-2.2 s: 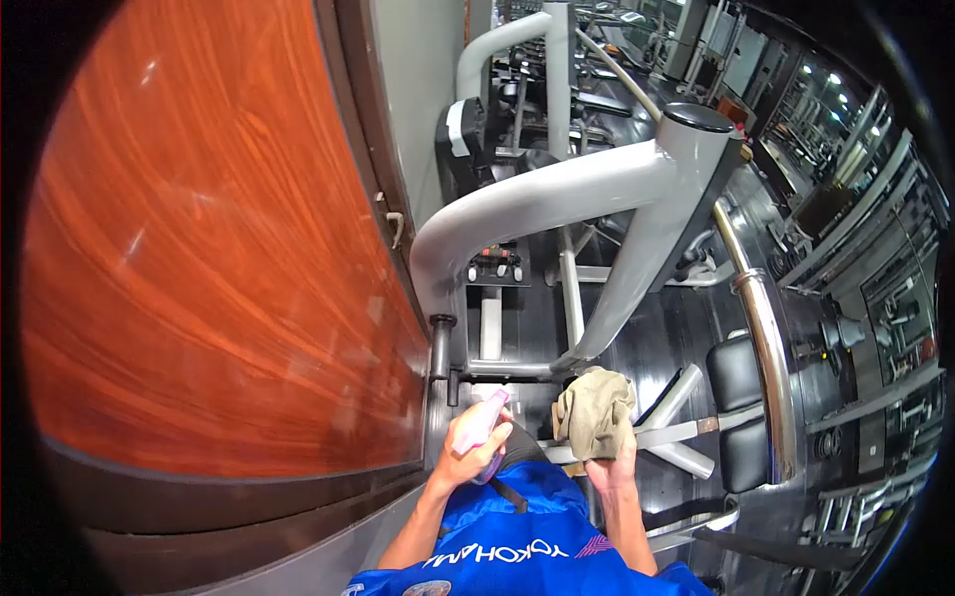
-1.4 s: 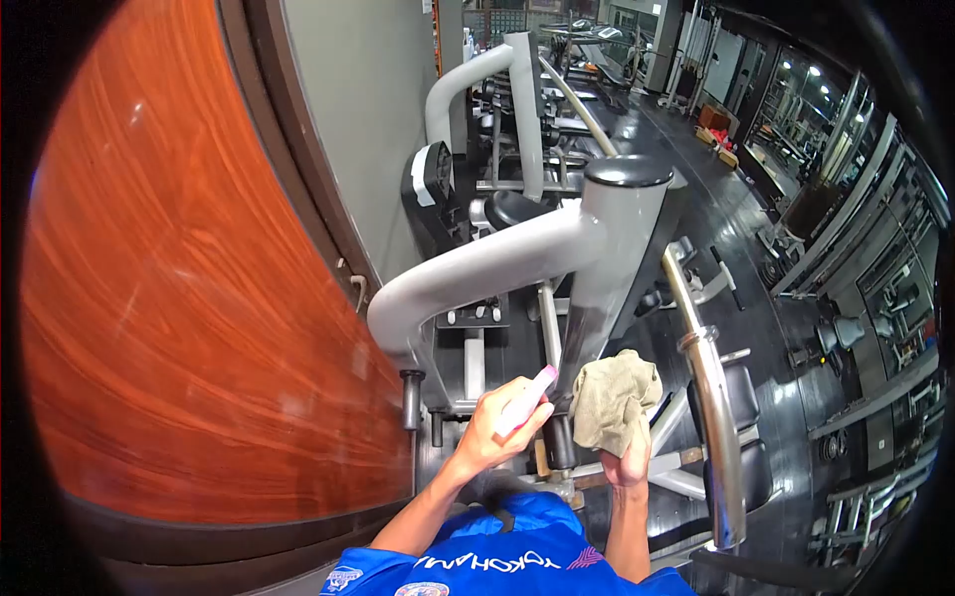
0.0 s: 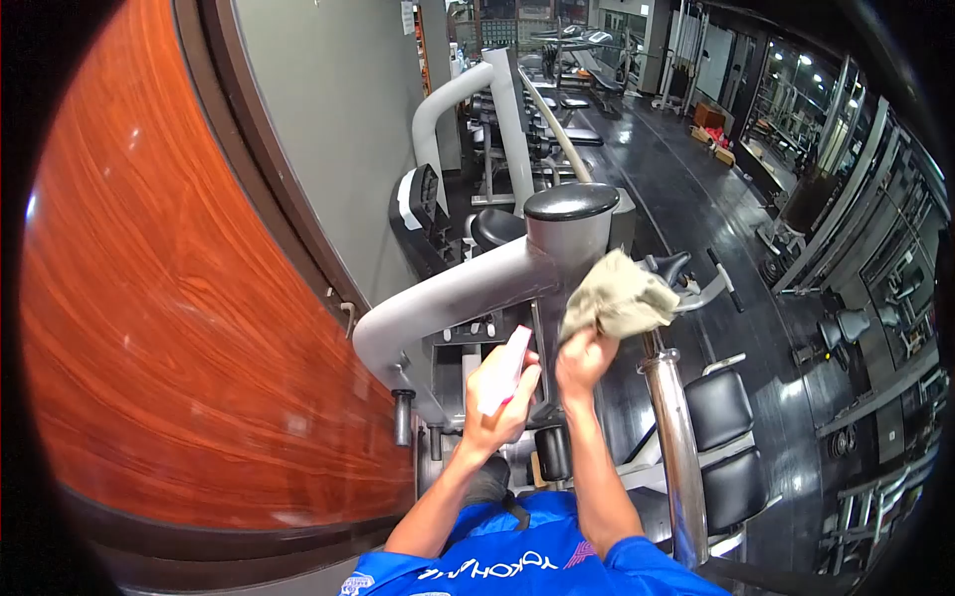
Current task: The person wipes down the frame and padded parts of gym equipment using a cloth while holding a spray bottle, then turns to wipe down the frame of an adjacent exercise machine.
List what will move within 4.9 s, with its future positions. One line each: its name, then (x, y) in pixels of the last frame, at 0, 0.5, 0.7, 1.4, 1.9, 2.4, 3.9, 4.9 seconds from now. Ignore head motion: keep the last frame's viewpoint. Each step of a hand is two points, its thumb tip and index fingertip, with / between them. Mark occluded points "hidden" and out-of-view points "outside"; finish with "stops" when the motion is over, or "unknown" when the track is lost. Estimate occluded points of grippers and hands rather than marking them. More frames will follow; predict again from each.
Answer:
pink spray bottle: (504, 378) (480, 454) (486, 470) (491, 469) (500, 462) (489, 453) (482, 424) (488, 460)
beige cleaning cloth: (618, 299) (565, 323) (571, 265) (570, 244) (545, 392) (560, 371) (591, 286) (592, 238)
left hand: (532, 371)/(527, 335) (507, 446)/(506, 433) (509, 463)/(510, 451) (519, 468)/(519, 449) (527, 463)/(530, 441) (512, 458)/(514, 433) (506, 420)/(507, 399) (506, 447)/(506, 438)
right hand: (578, 319)/(588, 298) (547, 334)/(557, 312) (551, 282)/(563, 249) (554, 274)/(556, 240) (565, 372)/(564, 367) (583, 367)/(578, 345) (568, 313)/(576, 286) (570, 264)/(612, 226)

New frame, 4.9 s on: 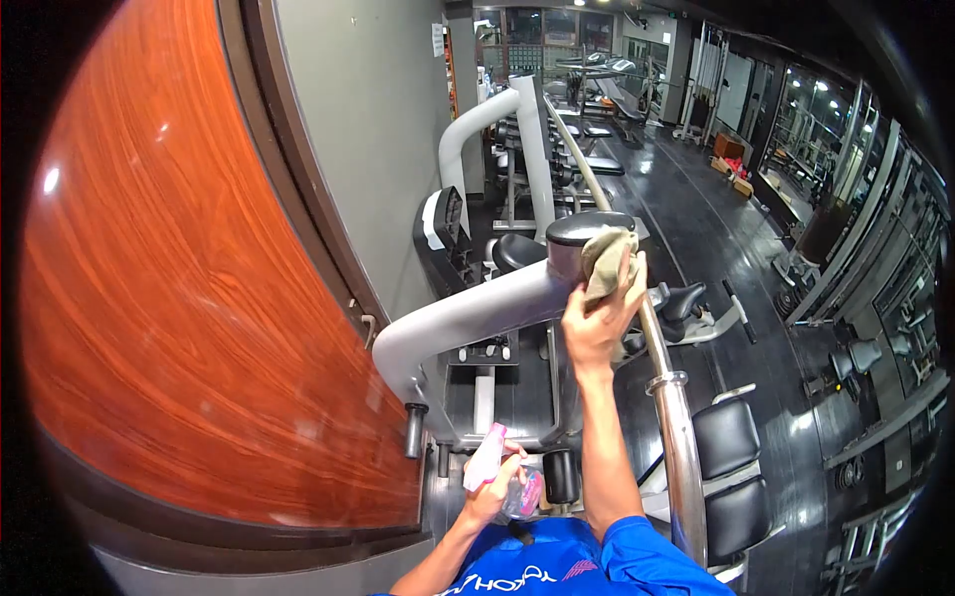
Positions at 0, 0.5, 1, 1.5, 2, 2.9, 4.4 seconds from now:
beige cleaning cloth: (607, 262) (606, 325) (609, 281) (600, 296) (629, 257) (638, 257) (610, 280)
right hand: (586, 286)/(626, 252) (588, 335)/(616, 319) (585, 294)/(622, 275) (594, 322)/(611, 285) (610, 292)/(642, 247) (615, 275)/(651, 260) (599, 309)/(618, 277)

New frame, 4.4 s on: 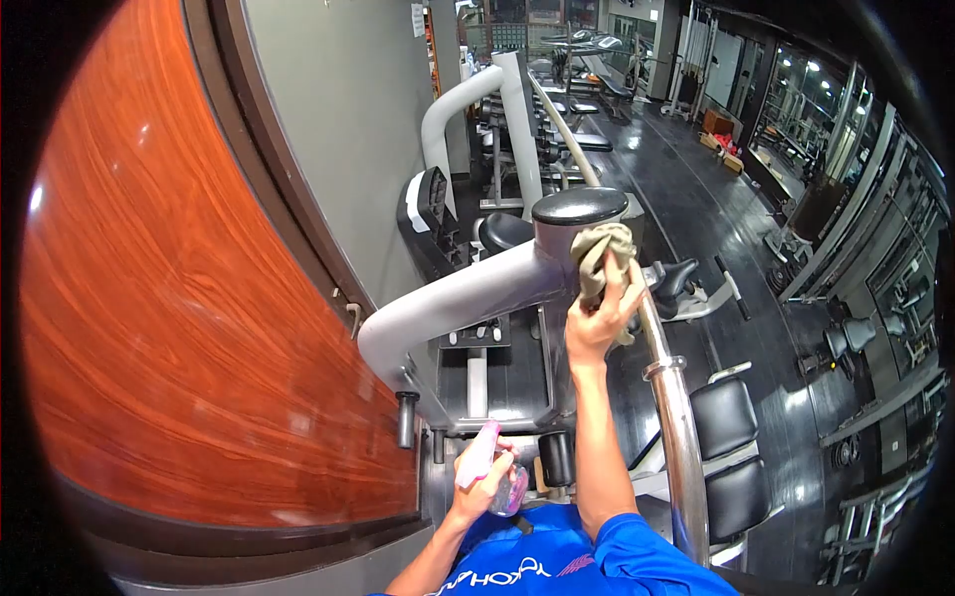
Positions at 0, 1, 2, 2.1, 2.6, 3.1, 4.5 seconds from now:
pink spray bottle: (489, 466) (409, 425) (402, 439) (398, 434) (392, 445) (380, 476) (379, 432)
beige cleaning cloth: (603, 261) (465, 229) (504, 238) (505, 240) (464, 269) (363, 336) (549, 393)
left hand: (509, 456)/(508, 443) (427, 418)/(426, 409) (422, 436)/(423, 417) (419, 434)/(418, 413) (408, 444)/(405, 422) (395, 467)/(394, 460) (395, 419)/(396, 416)
right hand: (592, 292)/(612, 257) (502, 235)/(471, 212) (517, 257)/(498, 226) (510, 258)/(496, 228) (470, 279)/(449, 258) (347, 349)/(347, 340) (552, 398)/(563, 378)

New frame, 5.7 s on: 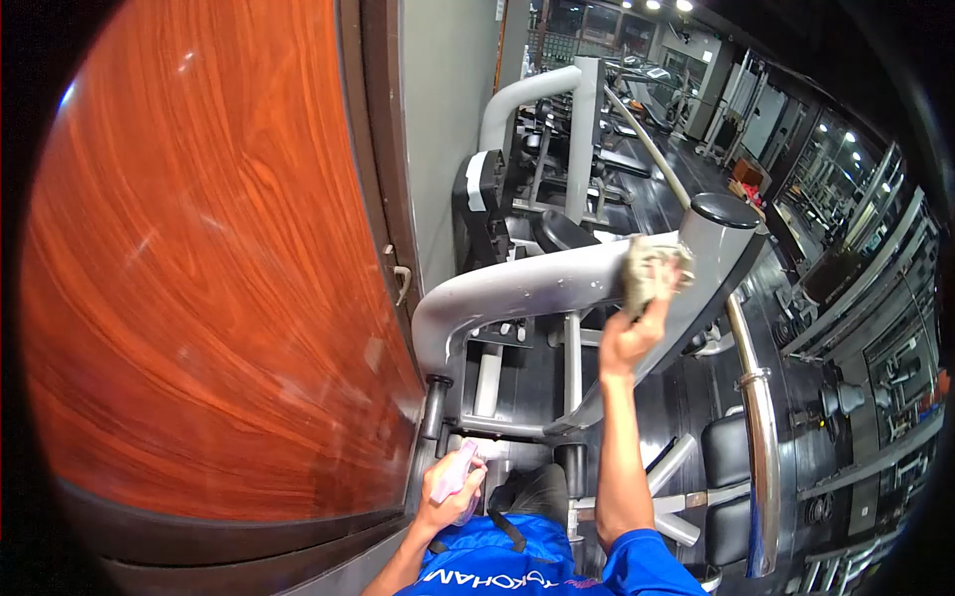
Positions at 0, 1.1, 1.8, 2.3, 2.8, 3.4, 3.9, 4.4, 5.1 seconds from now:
pink spray bottle: (457, 477) (422, 487) (421, 486) (434, 470) (439, 471) (429, 473) (449, 453) (444, 455) (441, 455)
beige cleaning cloth: (654, 273) (435, 411) (428, 431) (504, 419) (669, 272) (433, 317) (641, 283) (467, 335) (566, 313)
left hand: (483, 471)/(482, 461) (445, 478)/(443, 472) (443, 480)/(437, 465) (460, 464)/(457, 454) (467, 468)/(464, 454) (452, 469)/(449, 457) (473, 453)/(471, 443) (468, 451)/(466, 442) (464, 453)/(461, 440)
right hand: (630, 299)/(653, 261) (450, 418)/(432, 401) (434, 454)/(416, 439) (516, 418)/(517, 404) (645, 289)/(660, 255) (421, 352)/(411, 339) (608, 299)/(612, 274) (461, 355)/(441, 346) (544, 329)/(557, 302)

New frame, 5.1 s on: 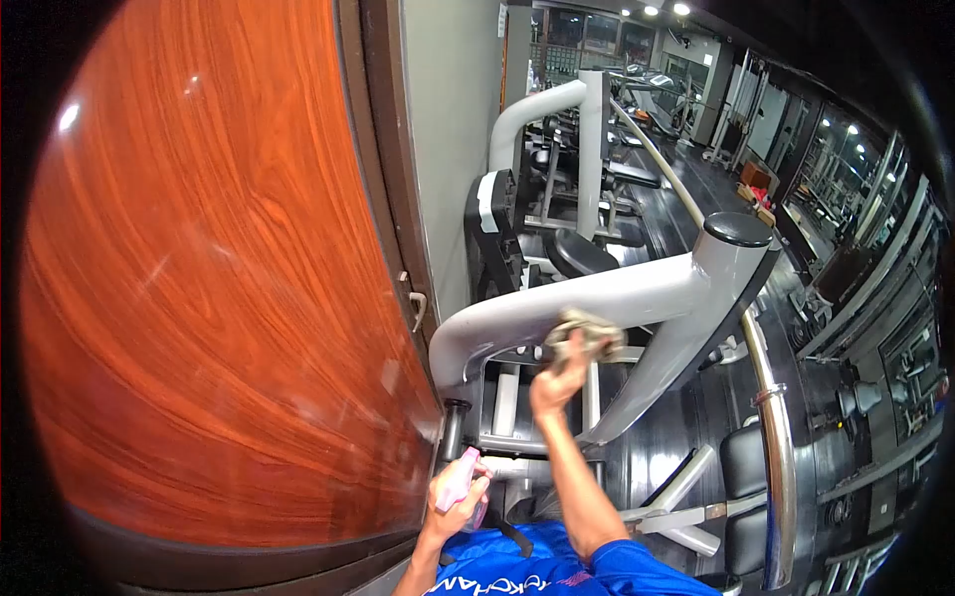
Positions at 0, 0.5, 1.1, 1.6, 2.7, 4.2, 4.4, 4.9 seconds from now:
pink spray bottle: (461, 483) (438, 502) (427, 496) (455, 484) (452, 482) (474, 474) (478, 475) (470, 481)
beige cleaning cloth: (583, 338) (468, 431) (442, 388) (569, 345) (518, 295) (597, 271) (660, 261) (599, 337)
left hand: (484, 480)/(482, 467) (464, 496)/(460, 485) (450, 489)/(446, 480) (480, 479)/(476, 469) (475, 480)/(471, 470) (499, 471)/(495, 462) (501, 472)/(499, 465) (493, 479)/(492, 471)
right hand: (561, 354)/(574, 327) (471, 422)/(471, 407) (470, 382)/(452, 377) (593, 374)/(588, 358) (512, 321)/(489, 289) (593, 307)/(577, 261) (655, 297)/(644, 245) (592, 362)/(581, 333)

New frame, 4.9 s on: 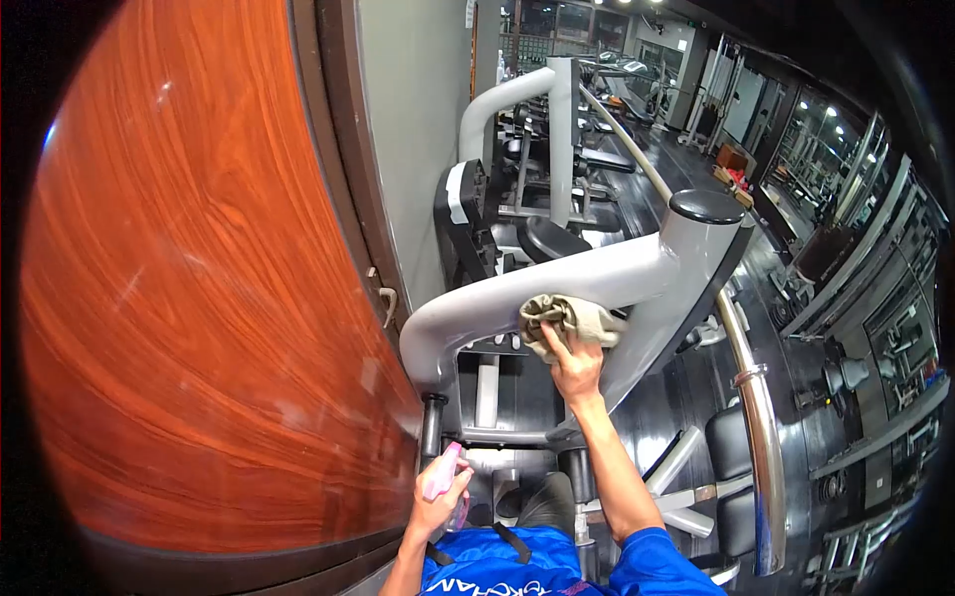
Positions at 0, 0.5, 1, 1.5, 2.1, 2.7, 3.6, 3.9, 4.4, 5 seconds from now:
pink spray bottle: (445, 475) (454, 477) (456, 481) (449, 487) (408, 499) (423, 483) (396, 493) (402, 493) (412, 490) (442, 478)
beige cleaning cloth: (567, 323) (643, 292) (507, 328) (575, 296) (448, 376) (635, 301) (450, 405) (453, 406) (427, 394) (542, 359)
left hand: (468, 472)/(466, 464) (478, 475)/(477, 466) (481, 479)/(478, 465) (474, 483)/(472, 472) (429, 489)/(426, 482) (444, 478)/(441, 467) (415, 482)/(410, 474) (421, 483)/(415, 475) (432, 481)/(426, 469) (466, 471)/(463, 462)
right hand: (562, 349)/(547, 320) (605, 318)/(620, 281) (500, 346)/(482, 326) (546, 329)/(543, 290) (443, 400)/(421, 382) (607, 313)/(648, 296) (449, 396)/(452, 385) (453, 393)/(444, 391) (442, 380)/(430, 377) (572, 332)/(548, 330)

